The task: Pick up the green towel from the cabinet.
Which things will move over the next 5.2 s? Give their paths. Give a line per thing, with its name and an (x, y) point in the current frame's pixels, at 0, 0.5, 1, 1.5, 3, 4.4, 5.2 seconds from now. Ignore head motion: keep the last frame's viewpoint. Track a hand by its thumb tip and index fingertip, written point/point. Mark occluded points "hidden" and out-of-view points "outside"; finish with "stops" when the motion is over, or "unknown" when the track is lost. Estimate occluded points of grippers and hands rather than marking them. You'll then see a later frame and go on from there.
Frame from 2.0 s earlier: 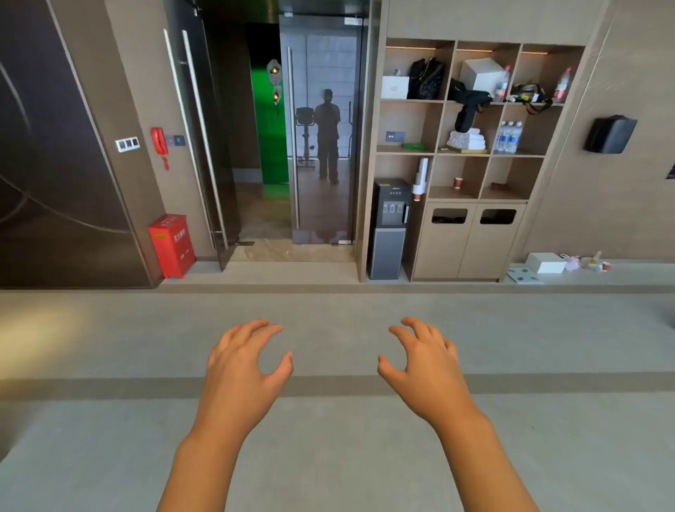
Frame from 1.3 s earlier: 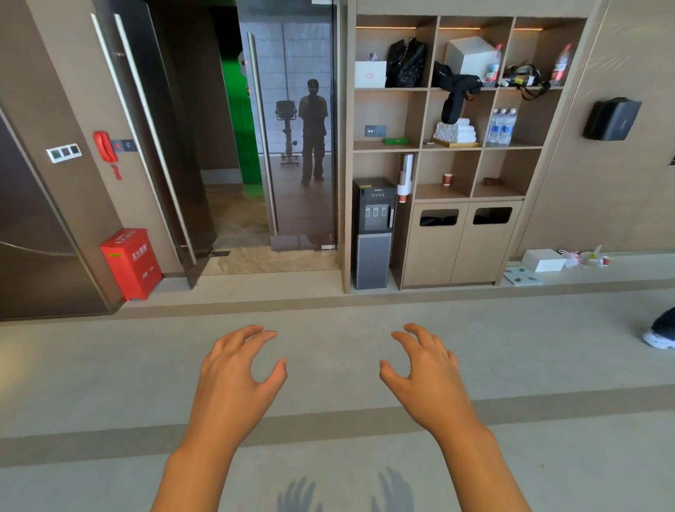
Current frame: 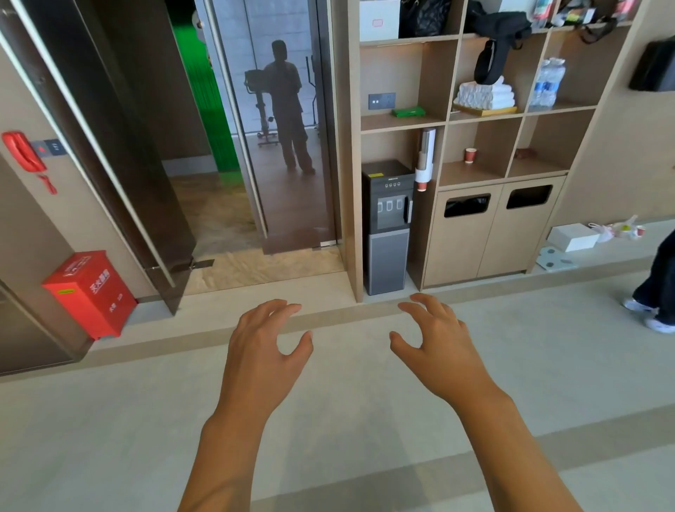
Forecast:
left hand: (307, 333)/(300, 307) (371, 256)/(364, 239) (395, 223)/(390, 211) (369, 186)/(367, 177) (389, 145)/(385, 140) (391, 123)/(391, 119) (402, 113)/(402, 106)
right hand: (388, 330)/(398, 301) (431, 255)/(436, 238) (444, 232)/(449, 220) (409, 194)/(416, 186) (410, 153)/(411, 146) (404, 124)/(405, 120) (407, 112)/(409, 107)

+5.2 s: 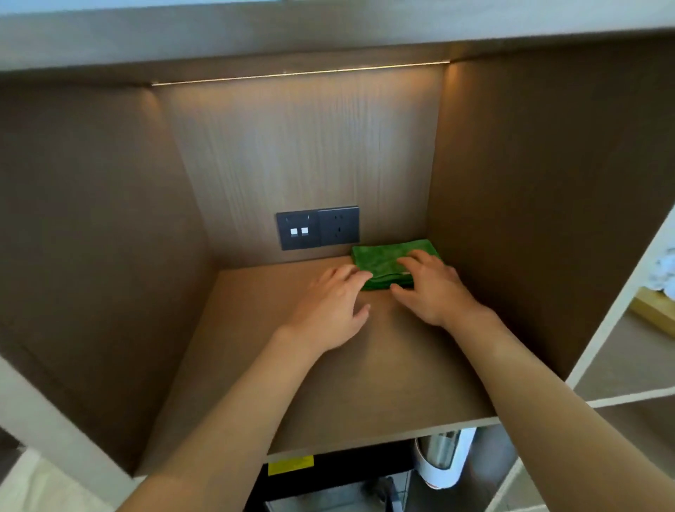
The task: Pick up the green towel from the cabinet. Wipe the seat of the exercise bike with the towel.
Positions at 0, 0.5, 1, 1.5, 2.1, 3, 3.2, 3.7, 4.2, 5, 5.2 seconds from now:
green towel: (392, 262) (396, 262) (385, 278) (360, 327) (329, 377) (354, 420) (362, 422) (351, 438) outside hidden hidden
left hand: (370, 303)/(370, 269) (379, 292)/(375, 268) (366, 313)/(364, 287) (334, 384)/(333, 344) (302, 422)/(281, 413) (269, 422)/(270, 409) (277, 463)/(274, 421) outside outside unknown
right hand: (390, 286)/(399, 258) (388, 286)/(397, 262) (379, 304)/(386, 279) (349, 363)/(358, 329) (339, 387)/(344, 374) (327, 450)/(323, 375) (336, 460)/(330, 394) (347, 468)/(324, 433) outside unknown

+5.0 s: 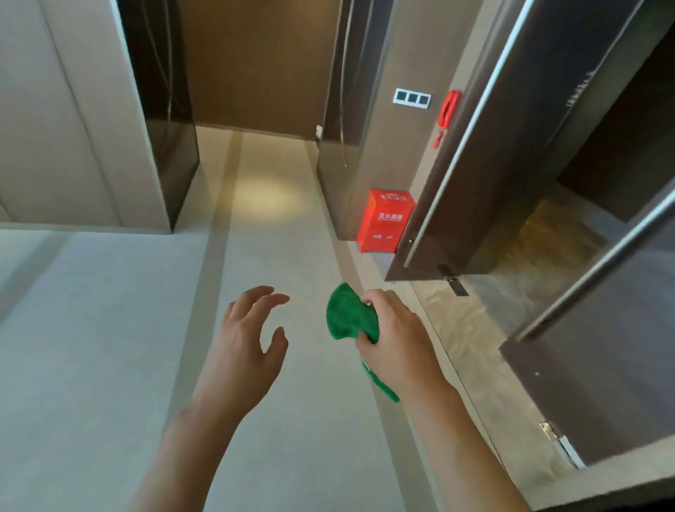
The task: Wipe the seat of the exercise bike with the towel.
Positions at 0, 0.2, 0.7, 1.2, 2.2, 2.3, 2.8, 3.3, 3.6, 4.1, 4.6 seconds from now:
green towel: (353, 317) (285, 305) (189, 265) (135, 231) outside outside outside outside outside outside outside
left hand: (278, 333)/(287, 301) (208, 332)/(215, 298) (129, 286)/(123, 258) (91, 264)/(54, 247) outside outside outside outside outside outside unknown
right hand: (361, 336)/(361, 302) (304, 315)/(288, 288) (211, 268)/(190, 251) (157, 235)/(133, 217) outside outside outside outside outside outside outside

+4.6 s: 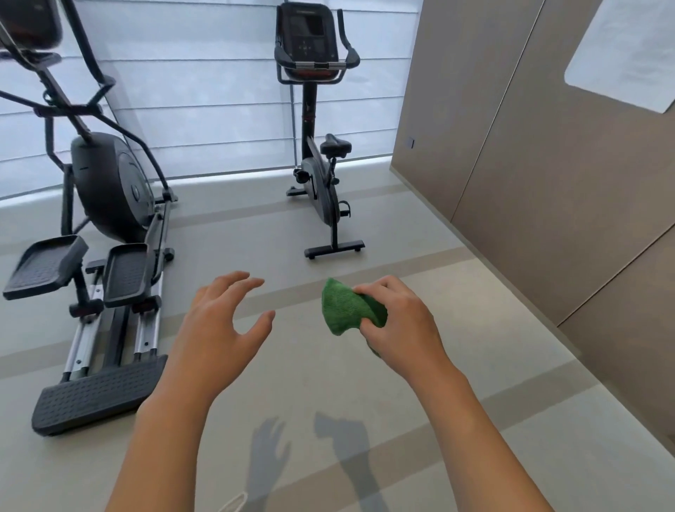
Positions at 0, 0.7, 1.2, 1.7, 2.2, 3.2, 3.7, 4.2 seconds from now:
green towel: (351, 307) (352, 214) (376, 181) (364, 148) (333, 123) (337, 104) (337, 105) (326, 104)
left hand: (269, 314)/(263, 281) (343, 218)/(338, 191) (367, 189)/(366, 169) (352, 151)/(353, 139) (330, 123)/(329, 117) (331, 95)/(331, 94) (329, 96)/(330, 95) (316, 100)/(318, 98)
right hand: (365, 319)/(353, 288) (361, 221)/(350, 203) (381, 188)/(384, 173) (365, 154)/(367, 140) (333, 130)/(335, 117) (340, 100)/(334, 101) (346, 104)/(342, 104) (335, 101)/(332, 100)

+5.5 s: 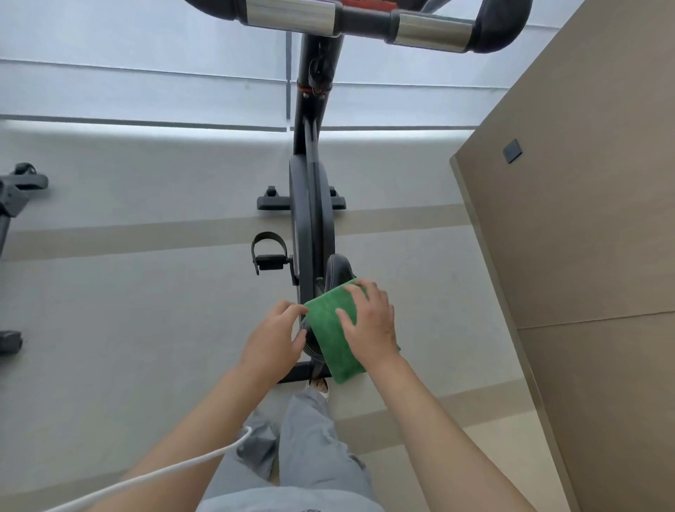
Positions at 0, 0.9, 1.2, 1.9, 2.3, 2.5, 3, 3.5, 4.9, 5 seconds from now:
green towel: (341, 327) (338, 266) (341, 274) (347, 276) (327, 257) (328, 258) (372, 316) (372, 293) (322, 319) (322, 312)
left hand: (304, 329)/(306, 311) (281, 345)/(291, 324) (285, 352)/(298, 333) (293, 361)/(308, 334) (286, 351)/(298, 323) (294, 349)/(309, 318) (336, 358)/(327, 300) (336, 355)/(328, 299) (280, 370)/(258, 327) (272, 365)/(252, 326)
right hand: (341, 311)/(347, 289) (321, 272)/(341, 245) (326, 283)/(347, 254) (324, 278)/(351, 254) (314, 248)/(324, 250) (320, 263)/(327, 250) (357, 329)/(375, 305) (369, 296)/(367, 305) (294, 351)/(296, 329) (290, 344)/(299, 329)

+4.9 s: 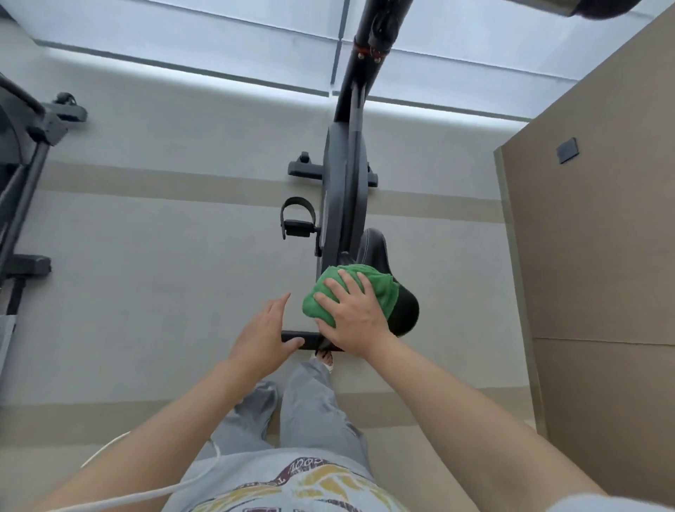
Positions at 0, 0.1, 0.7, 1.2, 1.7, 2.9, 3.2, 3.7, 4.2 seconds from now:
green towel: (351, 292) (352, 286) (347, 296) (360, 242) (380, 290) (372, 233) (371, 221) (387, 269) (369, 227)
left hand: (302, 336)/(286, 290) (296, 330)/(280, 287) (311, 330)/(300, 290) (321, 335)/(320, 297) (339, 323)/(335, 302) (345, 317)/(330, 301) (344, 316)/(331, 304) (344, 315)/(331, 302) (343, 309)/(331, 296)
right hand: (319, 320)/(323, 299) (315, 312)/(325, 299) (336, 327)/(328, 297) (345, 250)/(357, 252) (366, 316)/(375, 293) (351, 246)/(375, 235) (358, 236)/(371, 228) (349, 259)/(397, 239) (362, 238)/(365, 236)

